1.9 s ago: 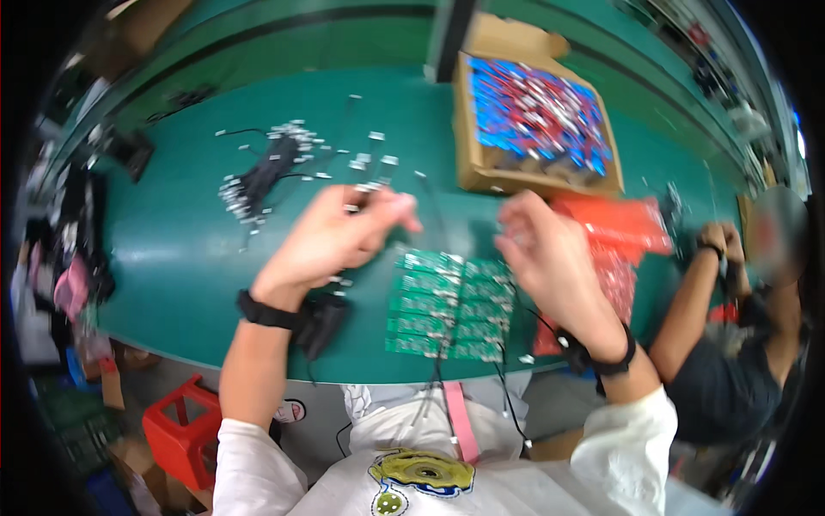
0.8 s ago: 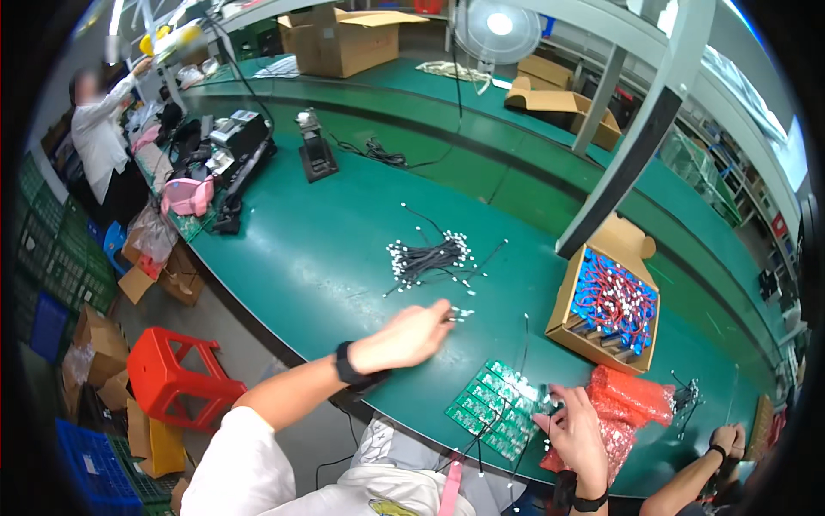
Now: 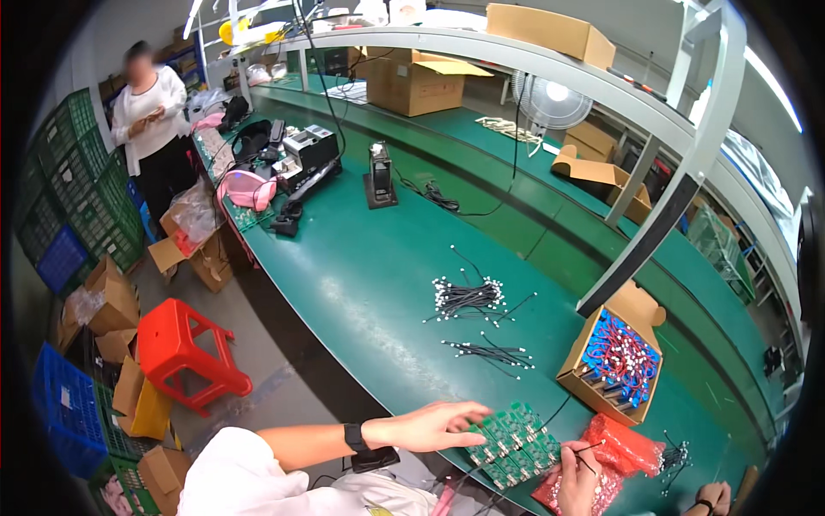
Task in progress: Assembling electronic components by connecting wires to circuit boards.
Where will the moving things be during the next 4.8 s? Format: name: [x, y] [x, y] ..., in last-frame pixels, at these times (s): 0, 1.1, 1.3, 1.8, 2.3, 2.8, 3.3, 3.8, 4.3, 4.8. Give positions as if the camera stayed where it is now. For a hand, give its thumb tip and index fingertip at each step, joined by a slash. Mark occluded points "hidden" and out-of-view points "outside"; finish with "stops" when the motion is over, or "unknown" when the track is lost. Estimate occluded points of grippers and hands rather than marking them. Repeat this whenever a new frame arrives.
green circuit board panel with wires: [512, 445] [366, 250] stops
black strap-mounted camera: [370, 454] [319, 348] [403, 437] [475, 429] [486, 433] [484, 404] [476, 404] [472, 405] [494, 430] [507, 422]
left hand: [479, 437]/[489, 417] [367, 224]/[373, 219] [480, 316]/[493, 309] [584, 395]/[593, 390] [570, 396]/[569, 393] [567, 375]/[569, 375] [563, 374]/[564, 377] [561, 372]/[560, 374] [543, 394]/[553, 395] [552, 380]/[560, 378]
right hand: [564, 450]/[559, 447] [494, 468]/[502, 458] [446, 464]/[463, 442] [475, 458]/[508, 440] [491, 451]/[500, 444] [478, 427]/[499, 419] [468, 426]/[494, 413] [473, 426]/[497, 412] [504, 434]/[514, 432] [518, 433]/[531, 429]

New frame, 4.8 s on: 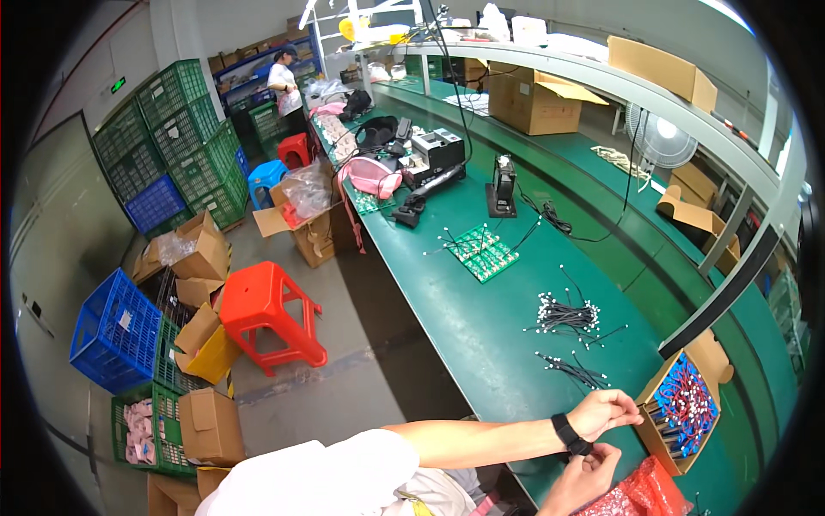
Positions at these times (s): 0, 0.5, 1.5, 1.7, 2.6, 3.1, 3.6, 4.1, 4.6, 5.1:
black strap-mounted camera: [574, 440] [555, 452] [593, 422] stops
black strap-mounted camera: outside outside outside outside hidden hidden hidden [622, 481] [586, 481] [591, 484]
left hand: [623, 409]/[632, 408] [592, 452]/[611, 432] outside outside outside outside/[591, 509] [619, 496]/[626, 490] [594, 500]/[617, 489] [528, 504]/[558, 506] [336, 509]/[339, 509]
right hand: [581, 452]/[594, 450] [572, 455]/[584, 447] [613, 432]/[629, 424] [616, 444]/[625, 440] [628, 430]/[627, 427] [642, 421]/[644, 413] [628, 457]/[644, 422] [588, 511]/[633, 503] [571, 497]/[599, 484] outside/[619, 514]

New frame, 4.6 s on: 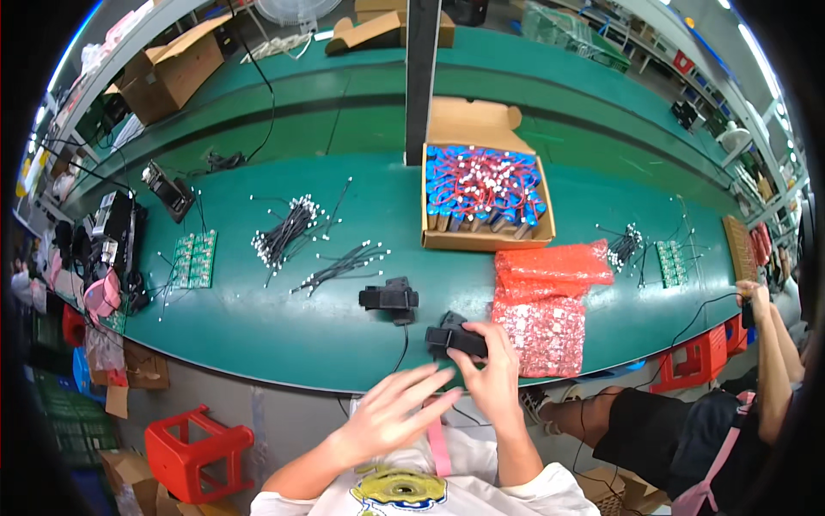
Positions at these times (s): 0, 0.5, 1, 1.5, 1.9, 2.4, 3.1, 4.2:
black oblong device holder: hidden hidden hidden [331, 506] [326, 498] [344, 485] [338, 501] [331, 490]
left hand: [429, 407]/[452, 390] [374, 515]/[380, 508] [387, 478]/[394, 481] [329, 483]/[327, 495] [309, 448]/[308, 458] [358, 506]/[339, 484] [356, 504]/[329, 485] [348, 489]/[332, 477]
right hand: [467, 354]/[476, 323] [513, 382]/[517, 354] [333, 472]/[312, 464] [345, 467]/[318, 467] [375, 449]/[360, 451] [372, 445]/[357, 447] stops

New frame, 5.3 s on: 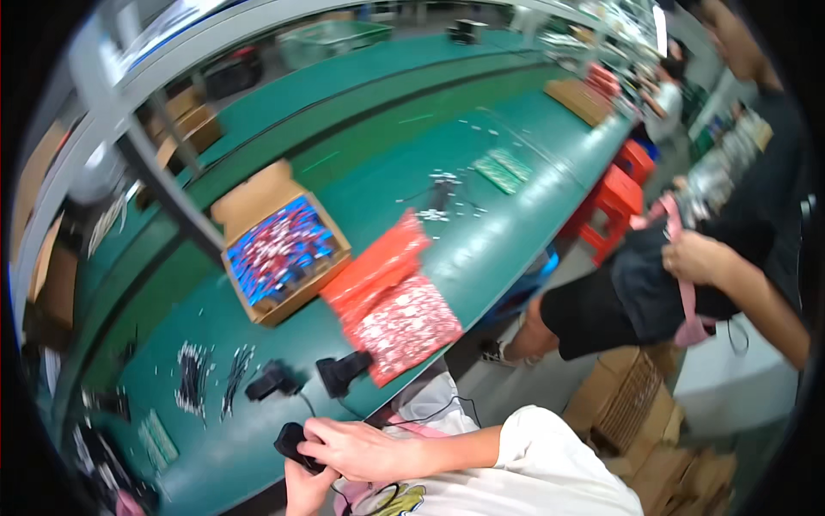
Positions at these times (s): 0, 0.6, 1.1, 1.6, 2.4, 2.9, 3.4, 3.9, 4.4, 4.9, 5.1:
black strap-mounted camera: [275, 381] [275, 381] [275, 381] [275, 381] [275, 381] [293, 392] [303, 412] [306, 414] [301, 416] [285, 394] [284, 384]
black oblong device holder: [299, 446] [281, 414] [293, 430] [298, 446] [253, 415] stops
small black tracker module: hidden hidden [313, 455] [328, 449] [343, 328] [355, 338] [341, 367] [343, 384] [340, 393] [352, 352] [370, 329]
left hand: [342, 461]/[320, 433] [285, 413]/[303, 403] [278, 436]/[304, 423] [277, 442]/[305, 434] [309, 388]/[248, 365] [323, 390]/[263, 373] [324, 417]/[275, 401] [325, 419]/[287, 405] [322, 420]/[283, 408] [313, 398]/[259, 382] [308, 391]/[251, 371]
right hand: [333, 463]/[306, 447] [335, 408]/[332, 409] [323, 466]/[316, 440] [341, 462]/[323, 435] [336, 327]/[325, 333] [336, 360]/[327, 338] [317, 385]/[339, 380] [300, 375]/[344, 399] [296, 373]/[340, 407] [325, 331]/[327, 340] [359, 320]/[352, 319]

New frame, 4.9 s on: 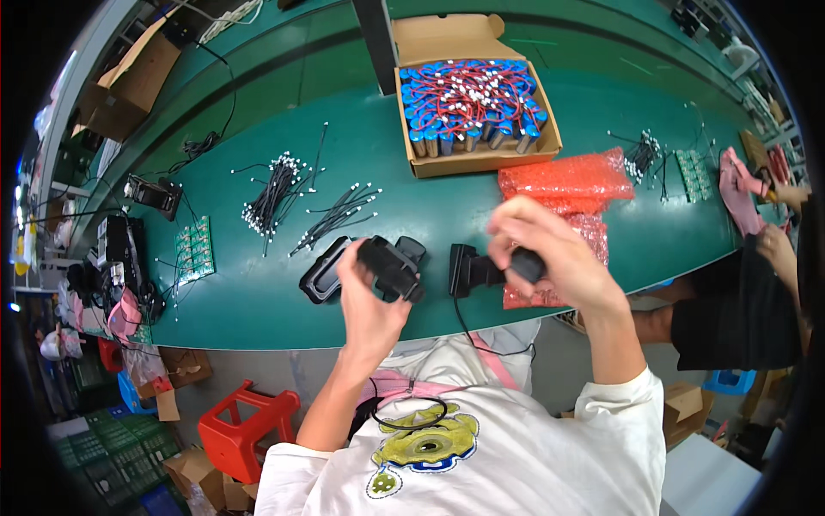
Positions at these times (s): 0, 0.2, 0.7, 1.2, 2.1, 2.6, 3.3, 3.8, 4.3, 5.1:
black strap-mounted camera: [392, 267] [396, 254] [375, 240] stops
black strap-mounted camera: [474, 271] [474, 271] [474, 271] [488, 271] [492, 308] [488, 306] [484, 308] [489, 331] [493, 345] [481, 233]
small black tracker module: [526, 266] [543, 247] [524, 248] [522, 246] [499, 282] [485, 286] hidden hidden hidden hidden
left hand: [417, 283]/[365, 239] [412, 272]/[362, 222] [460, 309]/[442, 265] [462, 289]/[456, 245] [461, 309]/[475, 296] [458, 307]/[468, 287] [454, 313]/[451, 282] [487, 341]/[483, 295] [479, 349]/[491, 310] [396, 343]/[388, 313]
right hand: [509, 224]/[498, 234] [536, 230]/[528, 224] [519, 274]/[517, 220] [518, 266]/[513, 221] [501, 281]/[499, 279] [489, 263]/[489, 279] [477, 248]/[484, 265] [433, 248]/[423, 280] [445, 244]/[436, 278] [494, 252]/[489, 216]

